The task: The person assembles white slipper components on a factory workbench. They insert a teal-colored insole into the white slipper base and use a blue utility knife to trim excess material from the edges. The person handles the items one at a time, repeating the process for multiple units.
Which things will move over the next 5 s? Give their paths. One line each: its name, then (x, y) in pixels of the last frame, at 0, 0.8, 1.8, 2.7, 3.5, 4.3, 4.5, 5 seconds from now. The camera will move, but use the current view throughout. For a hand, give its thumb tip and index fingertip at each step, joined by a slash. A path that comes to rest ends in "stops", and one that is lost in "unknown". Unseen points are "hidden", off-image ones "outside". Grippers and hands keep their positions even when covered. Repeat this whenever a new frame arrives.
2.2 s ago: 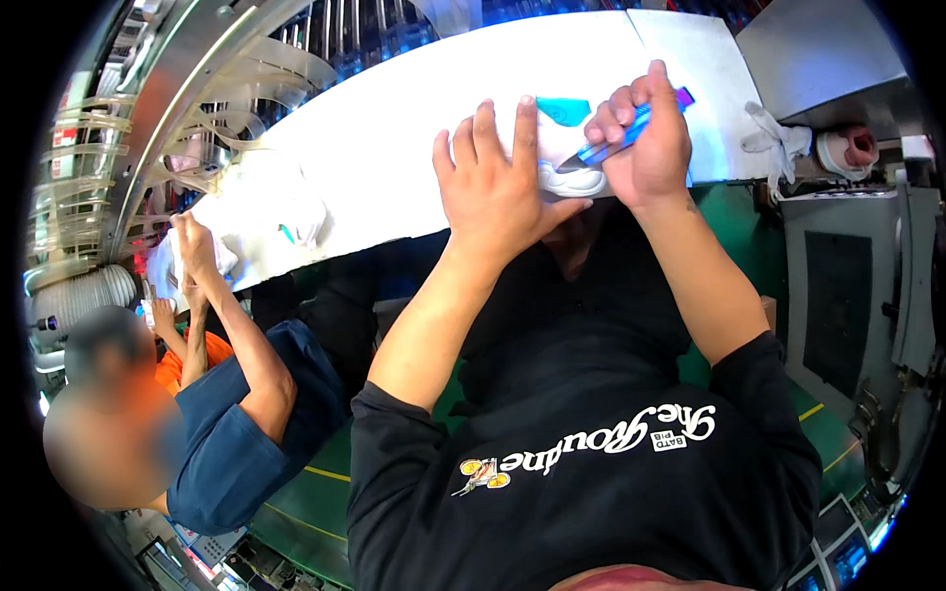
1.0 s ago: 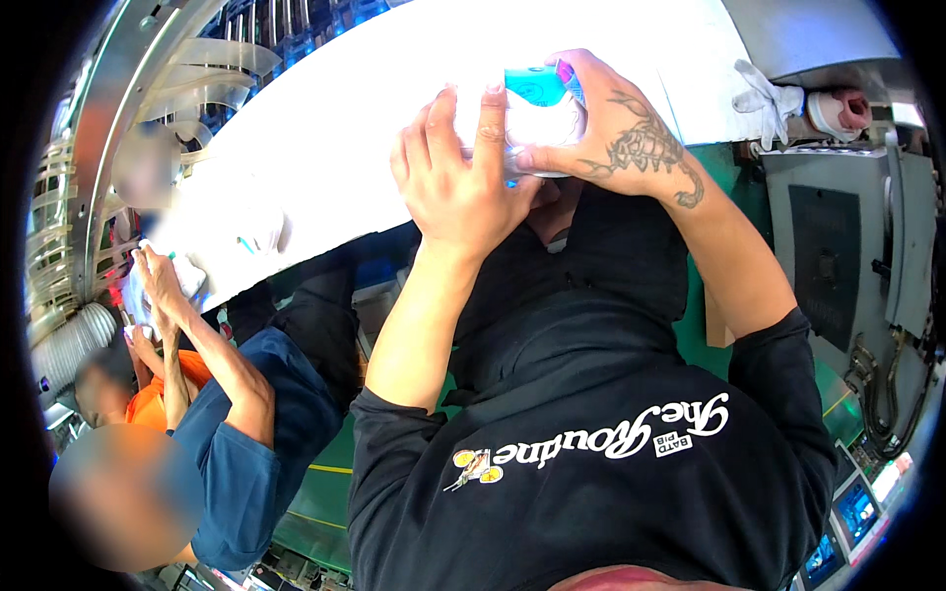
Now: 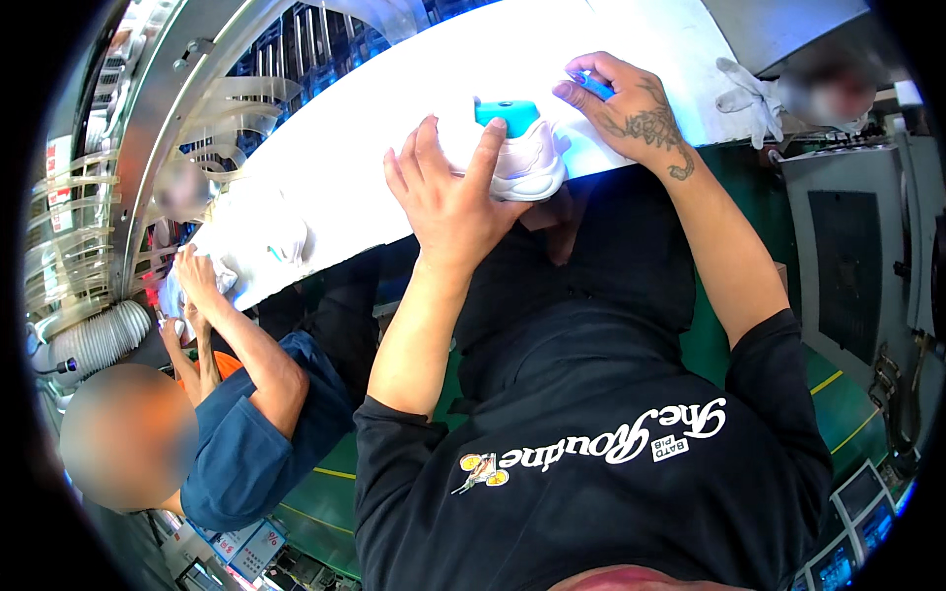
white sneaker with sole on teal last: (517, 151) (455, 183) (492, 136) (480, 122) (507, 191) (421, 217) (378, 205) (425, 142)
left hand: (524, 187)/(501, 122) (480, 222)/(423, 159) (497, 170)/(483, 114) (467, 167)/(413, 96) (485, 247)/(493, 113) (393, 213)/(377, 184) (328, 208)/(299, 169) (395, 160)/(368, 138)
right hand: (551, 91)/(569, 74) (476, 243)/(419, 113) (473, 180)/(515, 100) (487, 132)/(520, 73) (528, 249)/(495, 84) (461, 179)/(456, 105) (567, 102)/(595, 43) (602, 103)/(618, 76)

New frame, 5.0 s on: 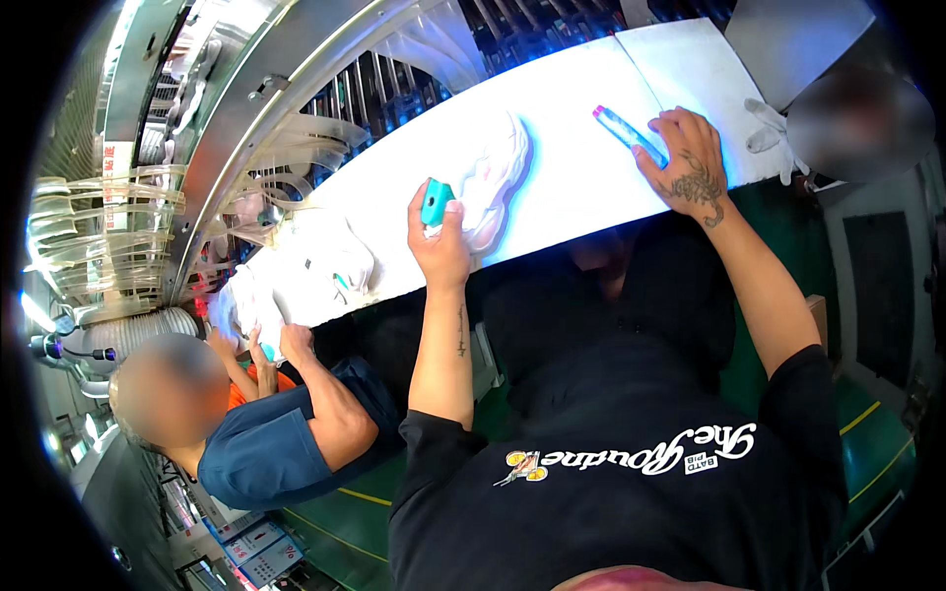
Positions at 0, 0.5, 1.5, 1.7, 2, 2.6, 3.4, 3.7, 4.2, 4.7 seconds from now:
white sneaker with sole on teal last: (485, 185) (540, 200) hidden hidden hidden hidden hidden hidden hidden hidden
white shoe upper on teal last: (340, 259) (340, 259) (340, 259) (340, 259) (340, 259) (339, 239) (411, 213) (418, 215) (400, 234) (394, 242)
left hand: (458, 200)/(432, 179) (545, 237)/(507, 190) (476, 205)/(446, 192) (480, 203)/(449, 189) (477, 202)/(447, 189) (374, 248)/(329, 249) (464, 238)/(417, 228) (468, 243)/(410, 238) (412, 253)/(408, 256) (310, 201)/(287, 213)
right hand: (643, 147)/(655, 120) (535, 266)/(561, 164) unknown

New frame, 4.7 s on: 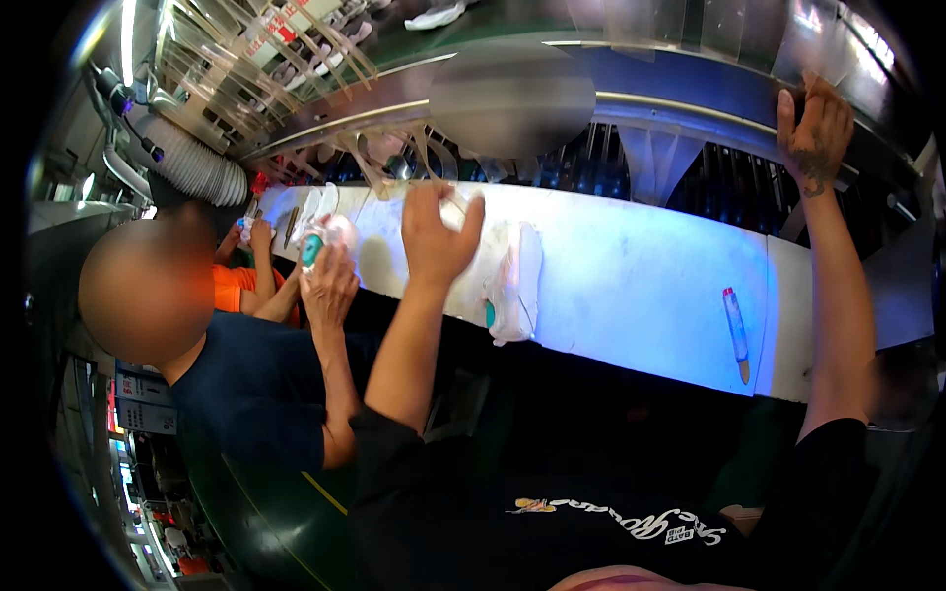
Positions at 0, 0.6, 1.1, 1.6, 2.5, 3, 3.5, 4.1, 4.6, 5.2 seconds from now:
white shoe upper on teal last: (513, 284) (513, 284) (513, 284) (513, 284) (497, 275) (457, 271) stops
white shoe sole: (436, 18) (425, 24) (645, 306) (637, 332) (637, 322) (648, 314) stops
left hand: (478, 203)/(450, 196) (440, 45)/(414, 51) (638, 369)/(627, 365) (546, 325)/(525, 297) (514, 316)/(508, 271) (547, 319)/(538, 294) (569, 324)/(565, 314) stops
right hand: (786, 90)/(805, 71) (771, 98)/(793, 74) (740, 194)/(768, 149) (649, 344)/(666, 306) (630, 377)/(641, 334) (647, 373)/(656, 338) (650, 369)/(661, 337) stops

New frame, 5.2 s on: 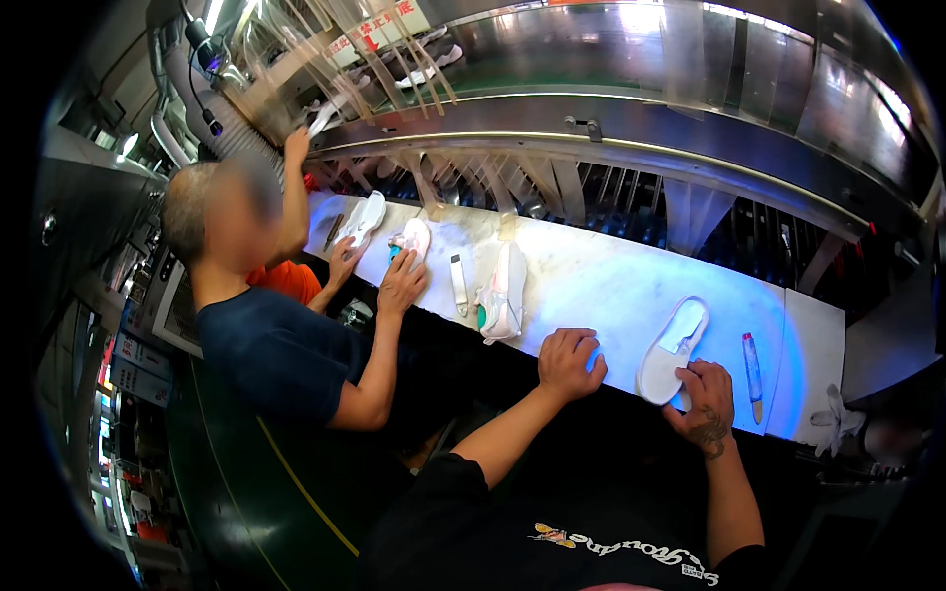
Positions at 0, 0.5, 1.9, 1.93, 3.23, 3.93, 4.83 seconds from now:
white shoe sole: (673, 350) (671, 350) (672, 350) (672, 350) (675, 333) (689, 377) (684, 385)
white shoe upper on teal last: (411, 242) (411, 242) (411, 242) (411, 242) (646, 285) (621, 370) (615, 335)
left hand: (597, 354)/(595, 346) (596, 354)/(593, 348) (594, 354)/(593, 347) (595, 354)/(593, 346) (653, 314)/(620, 282) (601, 374)/(591, 370) (611, 365)/(600, 319)
right hand: (668, 403)/(682, 372) (665, 402)/(681, 373) (670, 399)/(683, 370) (671, 399)/(683, 371) (679, 389)/(692, 358) (685, 438)/(695, 422) (692, 395)/(707, 367)

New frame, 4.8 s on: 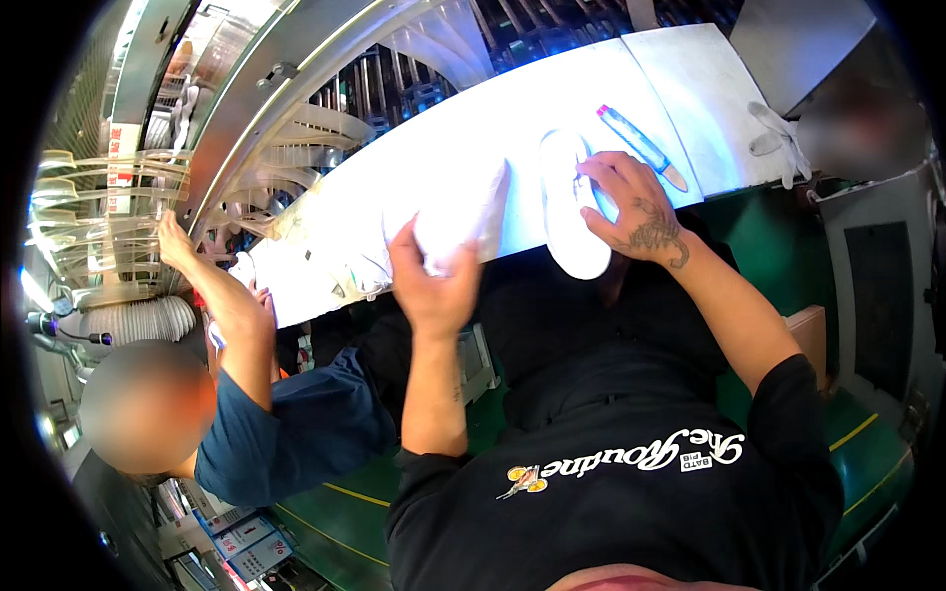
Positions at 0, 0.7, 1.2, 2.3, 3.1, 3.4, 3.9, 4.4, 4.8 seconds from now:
white shoe sole: (572, 204) (574, 203) (549, 202) (530, 208) stops
white shoe upper on teal last: (461, 211) (481, 220) (489, 224) (480, 228) (481, 228) (483, 230) (484, 234) (484, 241) (486, 242)
left hand: (472, 244)/(425, 213) (478, 150)/(460, 138) (504, 177)/(493, 146) (484, 190)/(474, 166) (492, 197)/(494, 181) (497, 198)/(501, 181) stops
right hand: (589, 208)/(582, 170) (570, 180)/(573, 167) (553, 186)/(554, 173) (531, 189)/(529, 180) stops

